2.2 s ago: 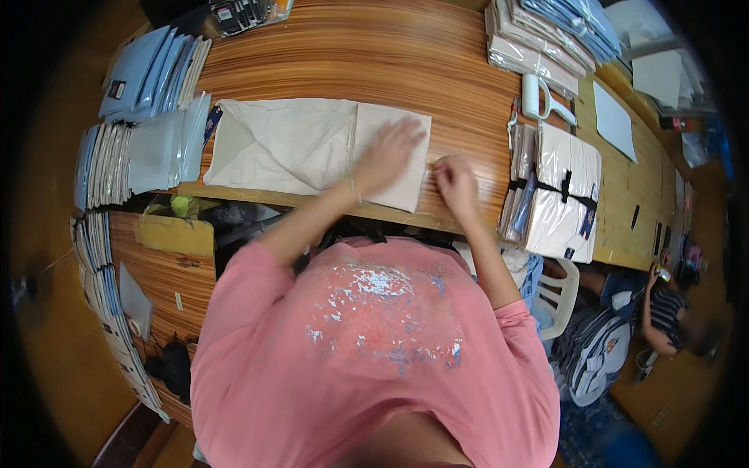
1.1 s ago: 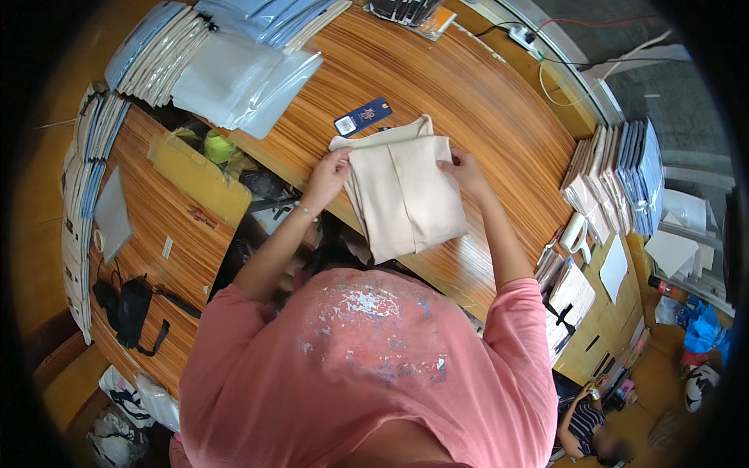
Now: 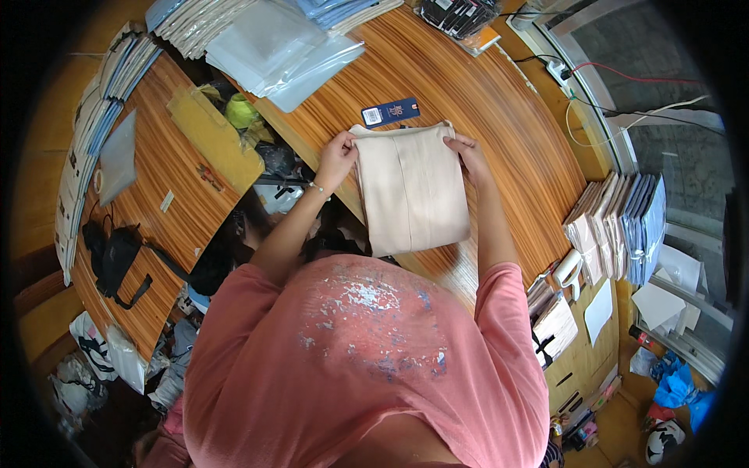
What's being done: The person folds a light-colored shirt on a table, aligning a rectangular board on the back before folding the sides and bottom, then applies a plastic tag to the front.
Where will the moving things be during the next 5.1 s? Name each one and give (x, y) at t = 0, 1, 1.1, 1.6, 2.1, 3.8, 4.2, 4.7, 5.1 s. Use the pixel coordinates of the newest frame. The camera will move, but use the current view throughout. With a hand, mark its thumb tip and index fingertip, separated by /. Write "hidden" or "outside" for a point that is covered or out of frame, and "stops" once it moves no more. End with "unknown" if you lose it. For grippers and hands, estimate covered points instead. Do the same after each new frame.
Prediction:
cream shirt: (411, 188) (412, 189) (411, 189) (415, 190) (411, 189) (419, 208) (422, 206) stops
navy hang tag: (390, 112) (390, 112) (390, 112) (390, 112) (390, 112) (390, 112) (390, 112) (390, 112) (433, 191)
left hand: (355, 142)/(356, 141) (357, 137)/(356, 143) (356, 139)/(355, 144) (361, 147)/(362, 144) (353, 144)/(354, 140) (357, 199)/(354, 192) (353, 208)/(352, 205) (367, 200)/(370, 193) (397, 208)/(405, 203)
right hand: (446, 140)/(440, 139) (453, 138)/(447, 137) (452, 140)/(447, 138) (463, 140)/(453, 135) (454, 140)/(451, 132) (418, 267)/(420, 267) (415, 271)/(416, 273) (431, 251)/(441, 251) (417, 211)/(425, 203)

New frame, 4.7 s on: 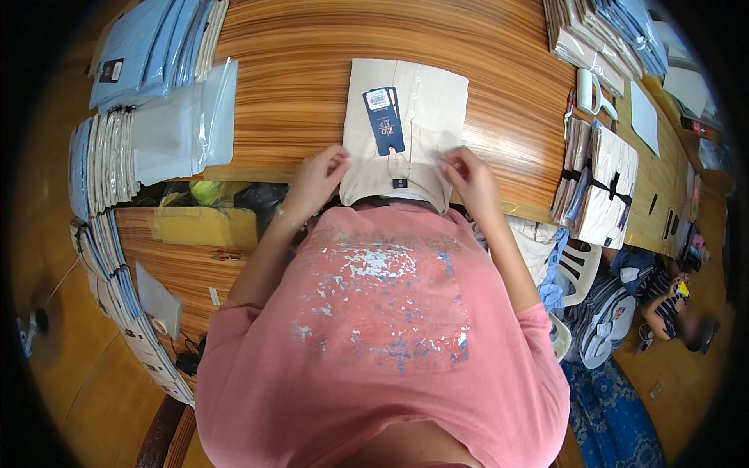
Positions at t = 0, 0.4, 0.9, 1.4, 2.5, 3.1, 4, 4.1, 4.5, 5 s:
navy hang tag: (384, 121) (389, 118) (426, 123) stops
small thread snips: (570, 108) (570, 108) (570, 108) (533, 96) (429, 103) (424, 98) (527, 109) (530, 109) (534, 122) (534, 122)
left hand: (350, 168)/(348, 160) (380, 154)/(384, 143) (400, 92)/(407, 83) (403, 96)/(404, 92) (401, 97)/(401, 97) (403, 104)/(401, 102) (400, 105)/(400, 107) (401, 107)/(401, 108) (401, 111)/(399, 111) (402, 118)/(398, 119)
right hand: (441, 167)/(450, 160) (400, 141)/(402, 128) (494, 109)/(498, 101) (527, 95)/(540, 91) (423, 112)/(435, 94) (421, 107)/(434, 91) (525, 109)/(533, 108) (528, 111)/(536, 108) (447, 112)/(435, 97) (429, 115)/(413, 100)

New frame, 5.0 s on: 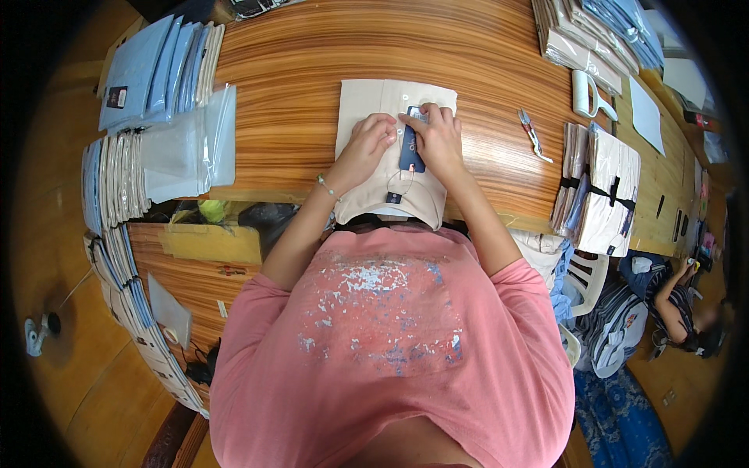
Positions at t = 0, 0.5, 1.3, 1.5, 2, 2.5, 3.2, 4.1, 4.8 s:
left hand: (392, 137)/(389, 137) (391, 143)/(387, 142) (387, 120)/(397, 112) (387, 120)/(396, 113) (387, 126)/(391, 99) (418, 161)/(429, 126) (491, 177)/(495, 143) (331, 131)/(305, 113) (316, 138)/(291, 124)
right hand: (420, 132)/(404, 117) (419, 129)/(409, 112) (423, 132)/(429, 111) (423, 131)/(428, 111) (483, 188)/(487, 178) (554, 252)/(552, 249) (544, 231)/(546, 226) (506, 187)/(528, 164) (499, 183)/(520, 163)

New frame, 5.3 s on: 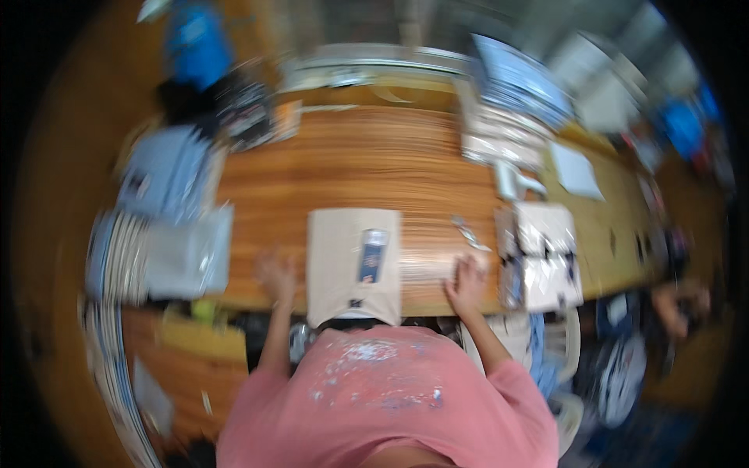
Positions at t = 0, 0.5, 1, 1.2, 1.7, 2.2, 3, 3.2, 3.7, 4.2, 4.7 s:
left hand: (289, 259)/(272, 246) (275, 252)/(258, 241) (268, 249)/(252, 240) (267, 249)/(251, 239) (269, 253)/(253, 244) (268, 248)/(253, 239) (266, 228)/(257, 211) (283, 259)/(280, 239) (285, 270)/(284, 249) (292, 257)/(291, 237) (293, 254)/(290, 234)
right hand: (445, 281)/(460, 258) (434, 278)/(451, 258) (430, 279)/(445, 257) (430, 278)/(445, 256) (434, 280)/(447, 258) outside (452, 430)/(438, 423) (430, 292)/(431, 273) (431, 302)/(430, 279) (434, 289)/(433, 268) (435, 285)/(434, 265)

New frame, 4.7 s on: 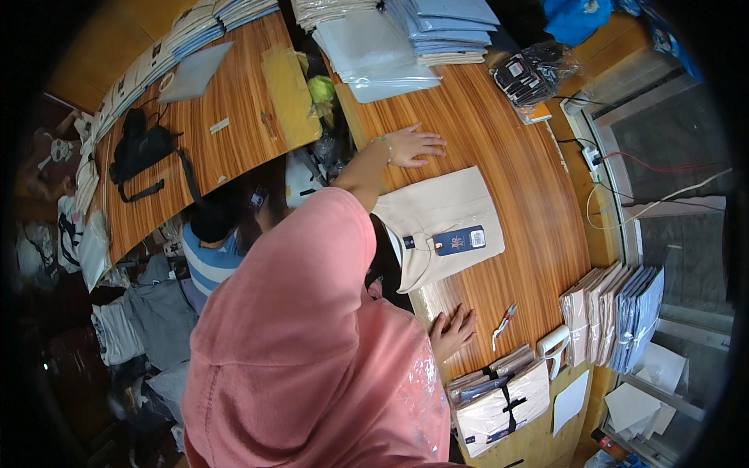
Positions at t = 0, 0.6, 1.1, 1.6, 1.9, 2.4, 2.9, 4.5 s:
roll of masking tape: (166, 82) (166, 82) (166, 82) (166, 82) (166, 82) (166, 82) (166, 82) (310, 4)
left hand: (425, 162)/(443, 153) (433, 166)/(447, 154) (324, 95)/(329, 94) (312, 105)/(325, 101) (307, 87)/(322, 84) (309, 88)/(320, 81) (320, 100)/(332, 87) (294, 20)/(302, 19)
right hand: (444, 315)/(464, 307) (448, 320)/(467, 312) (452, 331)/(471, 324) (451, 335)/(470, 330) (451, 335)/(471, 331) (449, 333)/(470, 333) (451, 337)/(473, 336) (470, 300)/(485, 300)

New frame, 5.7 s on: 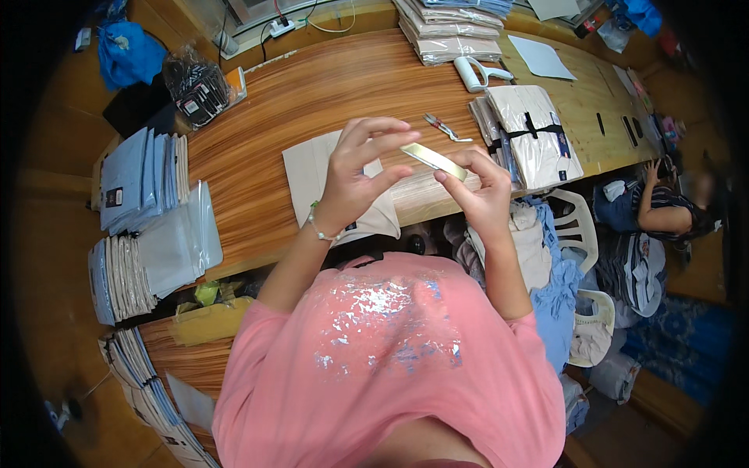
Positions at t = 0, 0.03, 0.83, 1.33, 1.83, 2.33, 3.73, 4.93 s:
small thread snips: (442, 128) (442, 128) (442, 128) (442, 128) (442, 128) (439, 137) (442, 154) (438, 119)
roll of masking tape: (434, 161) (431, 164) (434, 204) (440, 181) (426, 167) (420, 172) (434, 168) (430, 118)
left hand: (412, 168)/(411, 135) (413, 171)/(414, 141) (410, 194)/(415, 182) (413, 172)/(416, 151) (420, 162)/(415, 150) (418, 170)/(411, 157) (439, 169)/(435, 152) (308, 159)/(315, 156)
right hand: (438, 174)/(444, 161) (435, 176)/(441, 163) (438, 176)/(433, 161) (441, 152)/(430, 146) (434, 135)/(424, 141) (433, 141)/(437, 135) (442, 161)/(445, 146) (353, 166)/(347, 153)

